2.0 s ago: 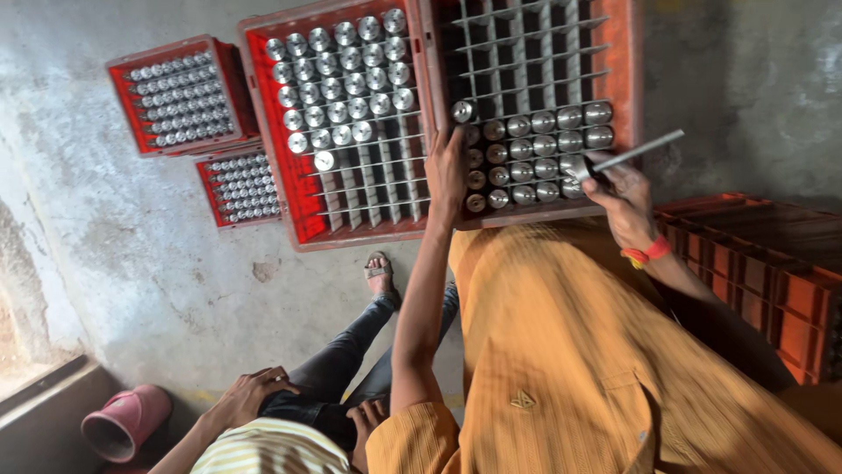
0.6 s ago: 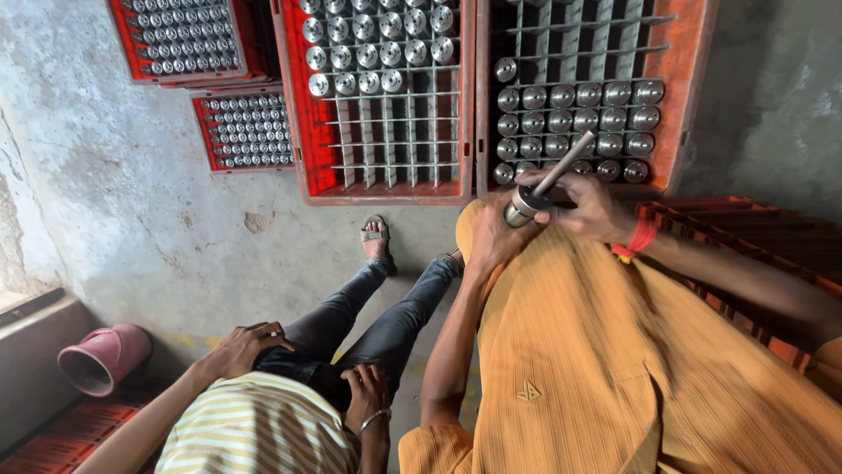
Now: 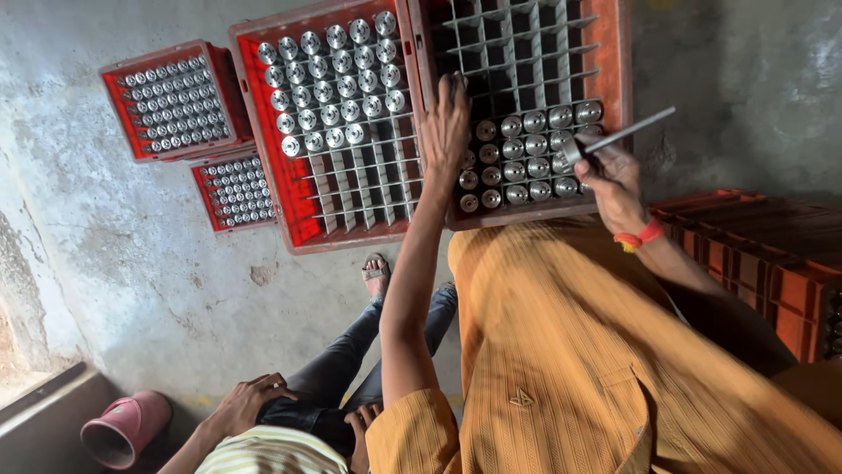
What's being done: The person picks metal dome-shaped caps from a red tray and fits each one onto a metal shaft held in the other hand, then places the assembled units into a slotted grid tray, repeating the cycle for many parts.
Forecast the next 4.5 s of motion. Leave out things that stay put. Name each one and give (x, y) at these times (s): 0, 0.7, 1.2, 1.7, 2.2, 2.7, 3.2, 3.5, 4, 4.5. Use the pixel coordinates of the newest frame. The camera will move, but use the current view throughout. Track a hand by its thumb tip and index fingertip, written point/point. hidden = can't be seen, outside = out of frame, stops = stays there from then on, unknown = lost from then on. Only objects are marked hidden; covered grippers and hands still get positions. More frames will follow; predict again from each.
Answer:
metal shaft tool with pronged head: (608, 140) (609, 176) (581, 172) (512, 165) (543, 160) (594, 142) (596, 162) (581, 160) (512, 162) (519, 178)
metal dome cap: (355, 133) (355, 133) (352, 153) (466, 216) (495, 211) (454, 63) stops
metal dome cap: (334, 137) (334, 137) (334, 137) (334, 137) (334, 137) (334, 137) (336, 140) (333, 146) (446, 212) (488, 219)
left hand: (454, 107)/(459, 58) (400, 123)/(388, 92) (370, 150)/(338, 133) (482, 212)/(466, 203) (520, 213)/(502, 188) (444, 71)/(465, 26) (357, 128)/(330, 114) (351, 143)/(319, 129) (471, 205)/(455, 201) (511, 226)/(496, 203)
right hand: (573, 166)/(577, 139) (578, 199)/(578, 175) (552, 202)/(551, 176) (491, 210)/(484, 177) (526, 198)/(517, 171) (556, 170)/(560, 145) (562, 186)/(565, 161) (551, 193)/(551, 167) (495, 212)/(485, 177) (505, 222)/(491, 191)

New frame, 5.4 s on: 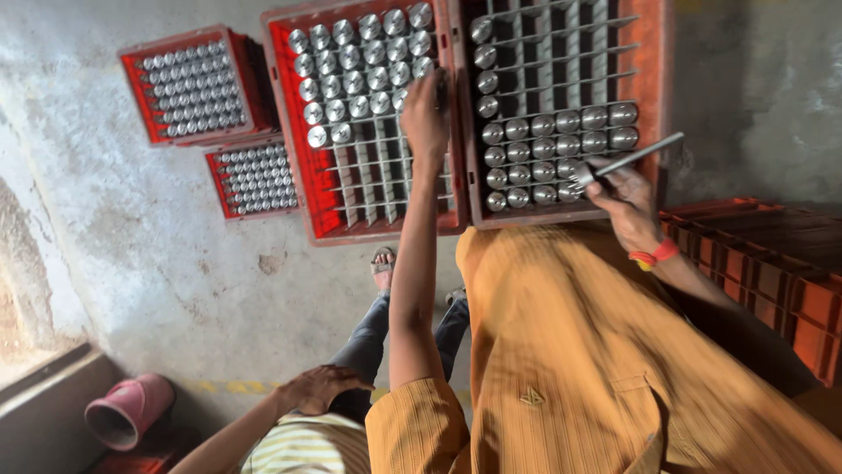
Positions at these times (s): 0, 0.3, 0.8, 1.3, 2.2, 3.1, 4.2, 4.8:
metal shaft tool with pronged head: (624, 161) (620, 162) (589, 174) (552, 162) (579, 156) (636, 158) (572, 165) (559, 167)
metal dome cap: (341, 133) (342, 134) (353, 180) (505, 208) (530, 189) outside stops
metal dome cap: (317, 136) (317, 136) (317, 136) (317, 136) (317, 136) (317, 136) (426, 193) (525, 215)
left hand: (442, 73)/(439, 50) (357, 125)/(322, 110) (391, 158)/(375, 156) (526, 213)/(511, 192) (540, 205)/(535, 179) (462, 41)/(465, 1) (449, 177)/(444, 181) (543, 224)/(527, 202)
right hand: (588, 189)/(591, 162) (584, 190)/(585, 165) (561, 205)/(558, 179) (524, 207)/(516, 172) (550, 198)/(543, 165) (592, 189)/(597, 159) (544, 204)/(542, 172) (541, 215)/(529, 185)

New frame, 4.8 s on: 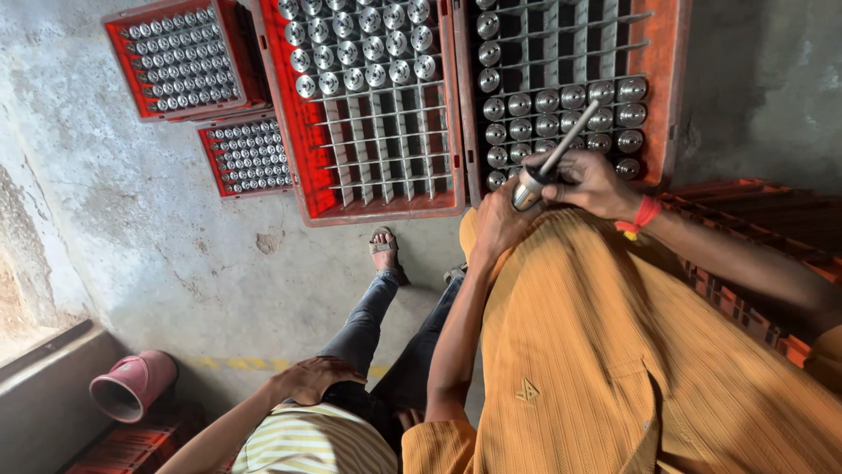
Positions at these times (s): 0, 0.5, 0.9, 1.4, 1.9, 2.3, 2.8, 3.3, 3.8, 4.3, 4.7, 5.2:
metal shaft tool with pronged head: (563, 145) (618, 113) (651, 108) (649, 125) (634, 129) (623, 138) (571, 129) (579, 145) (667, 114) (655, 142) (623, 153) (561, 139)
metal dome cap: (526, 195) (532, 168) (509, 76) (516, 75) stops
metal dome cap: (425, 67) (425, 67) (425, 67) (425, 67) (424, 65) (395, 111) (512, 181) (534, 186) (513, 52) stops
metal dome cap: (400, 71) (400, 71) (400, 71) (400, 71) (400, 71) (400, 71) (400, 71) (400, 71) (400, 71) (399, 71) (387, 94) (505, 186)
left hand: (545, 204)/(529, 181) (555, 169)/(533, 145) (502, 96)/(519, 50) (438, 75)/(421, 61) (450, 49)/(411, 34) (422, 107)/(409, 99) (530, 189)/(515, 175) (555, 202)/(546, 171) (513, 74)/(515, 11) (413, 61)/(389, 43) (412, 92)/(377, 74) (523, 192)/(506, 174)
right hand: (543, 195)/(531, 164) (582, 153)/(581, 123) (609, 144)/(615, 111) (606, 155)/(610, 127) (595, 160)/(598, 133) (583, 172)/(585, 142) (540, 181)/(531, 141) (557, 191)/(546, 157) (617, 145)/(625, 114) (606, 167)/(615, 139) (581, 182)/(588, 154) (530, 186)/(525, 149)

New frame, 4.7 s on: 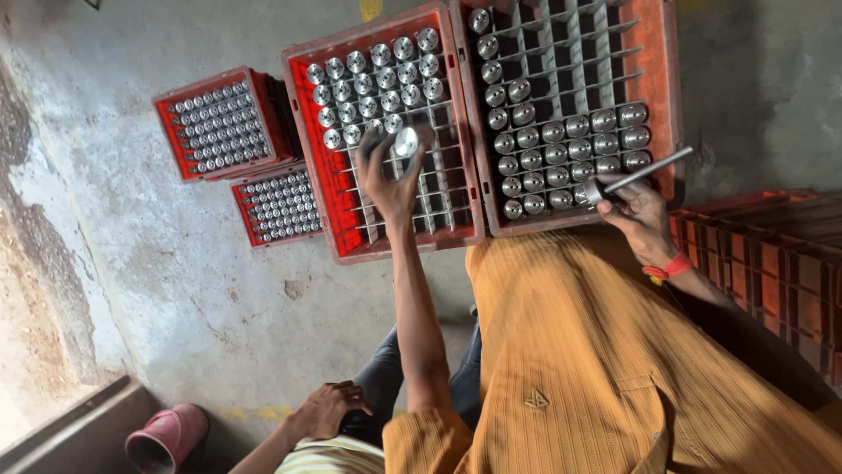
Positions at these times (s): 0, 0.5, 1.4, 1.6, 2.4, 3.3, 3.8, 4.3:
metal shaft tool with pronged head: (634, 175) (572, 167) (676, 141) (675, 152) (594, 168) (647, 114) (655, 150) (637, 142)
metal dome cap: (407, 141) (522, 215) (516, 64) stops
metal dome cap: (392, 124) (392, 124) (392, 124) (392, 124) (426, 187) (504, 121) (508, 47) (508, 47)
left hand: (428, 137)/(396, 124) (541, 219)/(522, 204) (506, 86)/(519, 31) (482, 101)/(484, 70) (456, 175)/(451, 181) (528, 127)/(493, 101) (478, 83)/(479, 54) (450, 150)/(426, 141)
right hand: (597, 206)/(600, 179) (547, 213)/(538, 179) (631, 171)/(635, 145) (630, 185)/(634, 157) (564, 205)/(561, 178) (602, 152)/(604, 122) (617, 179)/(618, 151) (605, 171)/(605, 145)

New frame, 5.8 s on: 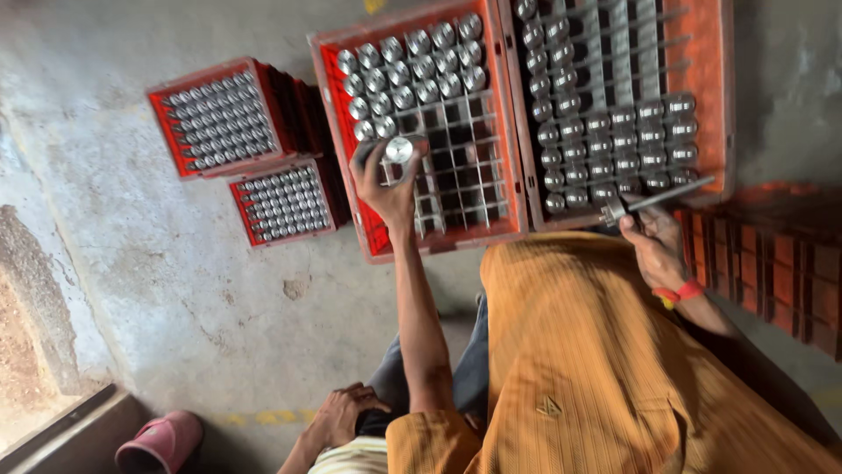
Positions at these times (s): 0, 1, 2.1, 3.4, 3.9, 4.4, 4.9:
metal shaft tool with pronged head: (655, 199) (674, 179) (701, 178) (625, 168) (656, 167) (716, 140) (698, 163)
metal dome cap: (399, 150) (634, 221) outside stops
metal dome cap: (385, 126) (385, 126) (385, 126) (571, 219) (610, 209) (581, 102) (589, 99)
left hand: (419, 147)/(388, 135) (644, 231)/(621, 216) (518, 98)/(518, 71) (582, 225)/(564, 210) (627, 221)/(611, 191) (567, 114)/(583, 77) (366, 130)/(335, 114)
right hand: (621, 220)/(623, 198) (656, 223)/(639, 192) (655, 201)/(661, 176) (602, 214)/(586, 184) (636, 211)/(622, 181) (667, 167)/(671, 146) (655, 189)/(658, 165)

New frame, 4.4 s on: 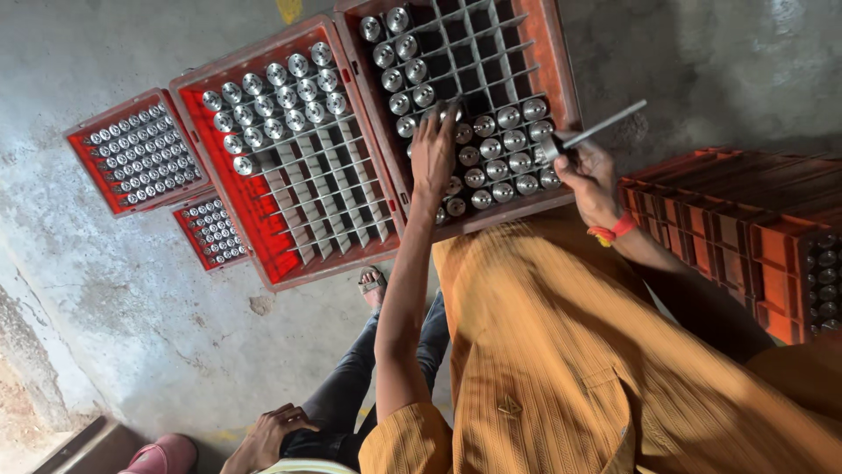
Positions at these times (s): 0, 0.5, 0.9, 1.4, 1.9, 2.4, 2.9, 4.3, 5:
metal shaft tool with pronged head: (592, 130) (581, 154) (555, 165) (494, 173) (593, 107) (605, 144) (552, 160) (616, 123) (577, 162)
metal dome cap: (243, 165) (245, 165) (244, 218) (460, 220) (473, 141) (478, 102) stops
metal dome cap: (337, 103) (337, 103) (337, 103) (337, 103) (337, 103) (337, 103) (343, 102) (499, 94) (510, 89)
left hand: (449, 120)/(455, 85) (265, 155)/(228, 145) (273, 203)/(236, 198) (481, 223)/(462, 212) (494, 156)/(468, 124) (405, 137)/(400, 118) (364, 95)/(332, 85) (475, 118)/(508, 64) (339, 95)/(309, 83)
right hand: (553, 161)/(555, 139) (548, 182)/(548, 158) (526, 197)/(522, 173) (477, 217)/(466, 187) (555, 141)/(555, 115) (566, 171)/(567, 147) (523, 194)/(522, 171) (571, 153)/(576, 128) (541, 191)/(544, 167)

